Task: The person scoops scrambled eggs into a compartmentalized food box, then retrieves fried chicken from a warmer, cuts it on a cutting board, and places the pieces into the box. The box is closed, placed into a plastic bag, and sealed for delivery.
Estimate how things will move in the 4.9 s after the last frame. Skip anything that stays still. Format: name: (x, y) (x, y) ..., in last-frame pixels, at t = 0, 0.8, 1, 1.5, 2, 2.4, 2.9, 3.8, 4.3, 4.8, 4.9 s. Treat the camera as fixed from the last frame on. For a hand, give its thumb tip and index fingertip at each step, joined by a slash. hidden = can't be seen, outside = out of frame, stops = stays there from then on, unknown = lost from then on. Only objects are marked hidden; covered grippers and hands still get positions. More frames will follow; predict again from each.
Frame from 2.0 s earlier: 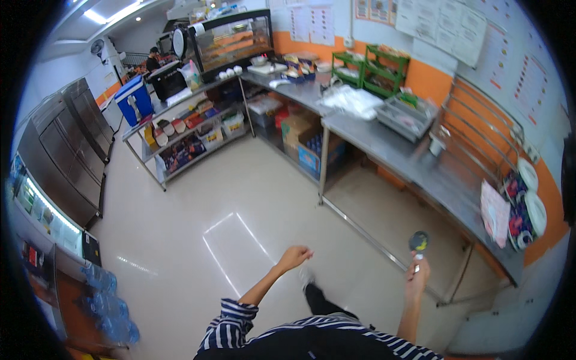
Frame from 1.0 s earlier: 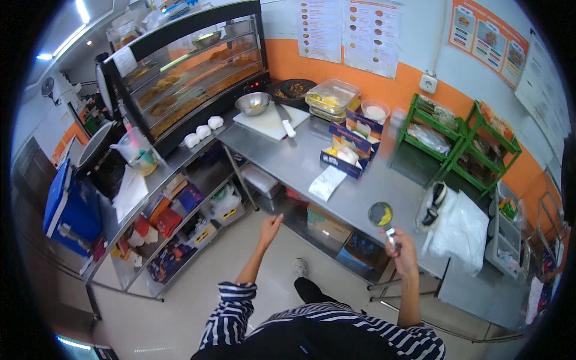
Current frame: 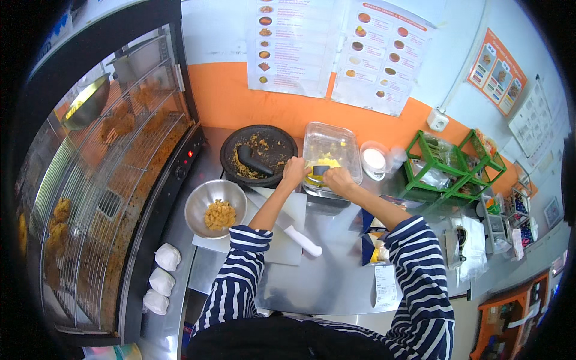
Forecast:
small grey measuring scoop: (321, 170) (324, 163) (322, 177) (326, 159) (317, 174) (316, 173) (329, 176) (384, 212) (374, 216) (383, 206) (372, 194)
left hand: (308, 172)/(301, 167) (309, 178)/(305, 175) (308, 177)/(305, 175) (307, 176)/(304, 174) (308, 179)/(304, 167) (308, 181)/(305, 166) (308, 182)/(296, 166) (363, 224)/(361, 215) stops
right hand: (331, 182)/(332, 183) (330, 180)/(331, 178) (330, 183)/(332, 183) (328, 172)/(329, 172) (322, 178)/(325, 182) (324, 175)/(321, 175) (343, 179)/(337, 179) (399, 215)/(395, 219) (382, 234)/(383, 230) (392, 215)/(388, 218) (383, 204)/(379, 208)

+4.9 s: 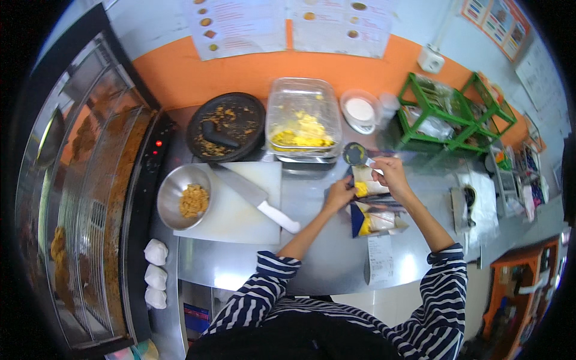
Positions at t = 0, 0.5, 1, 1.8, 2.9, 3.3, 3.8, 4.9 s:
small grey measuring scoop: (356, 155) (317, 146) (285, 139) (353, 150) (294, 140) (290, 136) stops
left hand: (356, 190)/(351, 174) (362, 187)/(358, 178) (362, 189)/(359, 179) (355, 188)/(352, 175) (355, 202)/(351, 190) (300, 255)/(302, 247) (264, 315)/(265, 321) (225, 329)/(229, 330)
right hand: (370, 165)/(366, 170) (294, 148)/(295, 148) (294, 137)/(295, 137) (377, 154)/(377, 159) (309, 146)/(314, 147) (330, 166)/(333, 158) (401, 321)/(398, 324) (211, 204)/(215, 204)

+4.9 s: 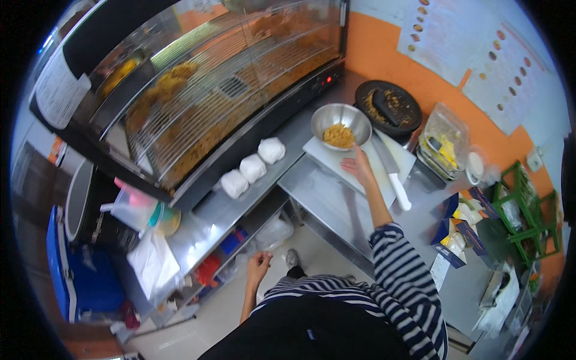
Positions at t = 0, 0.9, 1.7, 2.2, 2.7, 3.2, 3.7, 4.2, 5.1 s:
steel bowl of fried crumbs: (341, 127) (411, 99) (405, 98) stops
sliding glass warmer door: (176, 103) (176, 103) (176, 103) (176, 103) (176, 103) (158, 107) (209, 70) (232, 49) (232, 49)
left hand: (270, 254)/(270, 257) (233, 226)/(233, 226) (223, 228)/(225, 228) (238, 226)/(238, 222) (259, 215)/(258, 207) (200, 170)/(176, 165) (252, 119)/(232, 106) (271, 176)/(279, 165) (248, 190)/(258, 186)
right hand: (355, 147)/(351, 152) (417, 111)/(415, 114) (247, 214)/(244, 208) (258, 199)/(243, 197) (293, 148)/(247, 137) (266, 94)/(231, 82) (116, 101)/(117, 92) (143, 73)/(154, 67) (143, 71)/(150, 65)

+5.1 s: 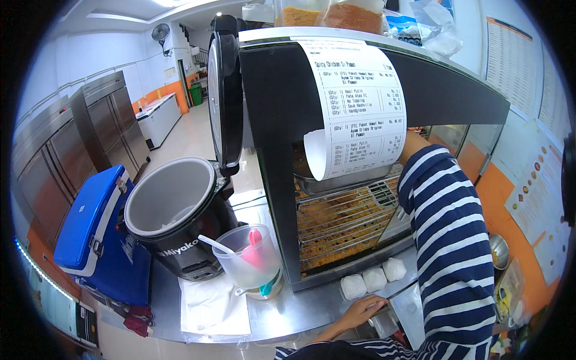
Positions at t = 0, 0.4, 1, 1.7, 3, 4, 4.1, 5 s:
fried chicken fillet: hidden hidden hidden hidden (464, 249) (455, 288) stops
sliding glass warmer door: (435, 182) (435, 182) (435, 182) (435, 182) (423, 193) (357, 191) (350, 189) (329, 185)
left hand: (383, 304)/(387, 302) (382, 313)/(384, 310) (384, 330)/(386, 326) (357, 208)/(392, 209) (425, 252)/(441, 257) (331, 215)/(298, 215) (312, 218)/(267, 224) (439, 298)/(453, 287)
right hand: (347, 141)/(349, 137) (350, 138)/(349, 132) (352, 140)/(349, 130) (374, 148)/(374, 136) (475, 268)/(476, 252) (481, 286)/(479, 285) (473, 301)/(476, 299) (462, 328)/(469, 322)

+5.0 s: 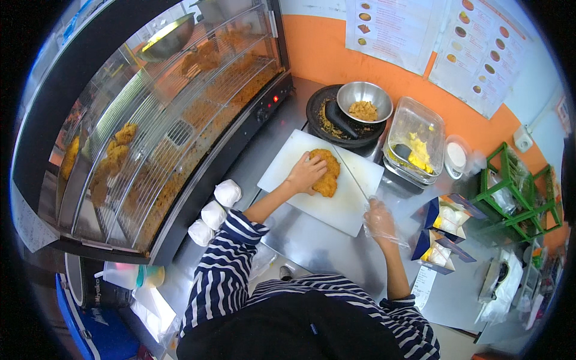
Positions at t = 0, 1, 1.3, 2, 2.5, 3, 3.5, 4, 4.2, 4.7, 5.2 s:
white-handled chef's knife: (358, 184) (315, 189) (316, 186) (303, 184) (302, 173) (291, 179) (280, 163) (309, 167) (305, 158) (313, 158) (315, 164)
fried chicken fillet: (324, 172) (314, 178) stops
left hand: (312, 191)/(322, 170) (321, 144)/(310, 130) (325, 138)/(317, 124) (321, 138)/(314, 123) (323, 132)/(317, 117) (320, 141)/(314, 126) (313, 125)/(306, 109) (336, 131)/(328, 115) (333, 126)/(325, 109) (337, 128)/(329, 111) (322, 126)/(314, 110)
right hand: (366, 214)/(371, 202) (331, 210)/(338, 211) (331, 210)/(336, 208) (322, 212)/(328, 210) (322, 204)/(325, 204) (310, 215)/(316, 216) (308, 195)/(312, 193) (336, 200)/(340, 201) (328, 192)/(334, 192) (339, 193)/(342, 194) (331, 186)/(335, 185)

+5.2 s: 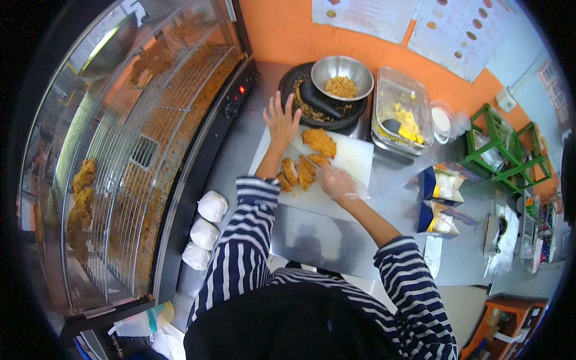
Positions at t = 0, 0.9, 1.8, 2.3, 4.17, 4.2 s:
fried chicken fillet: (302, 171) (301, 178) (293, 173) (319, 156) (447, 224) (447, 223)
left hand: (299, 110)/(287, 94) (300, 198)/(291, 169) (272, 191)/(268, 183) (268, 193)/(266, 188) (417, 209)/(419, 197) (416, 209)/(419, 197)
right hand: (322, 174)/(326, 172) (310, 183)/(328, 161) (285, 183)/(296, 164) (310, 169)/(314, 166) (440, 211)/(439, 213) (441, 211)/(439, 212)

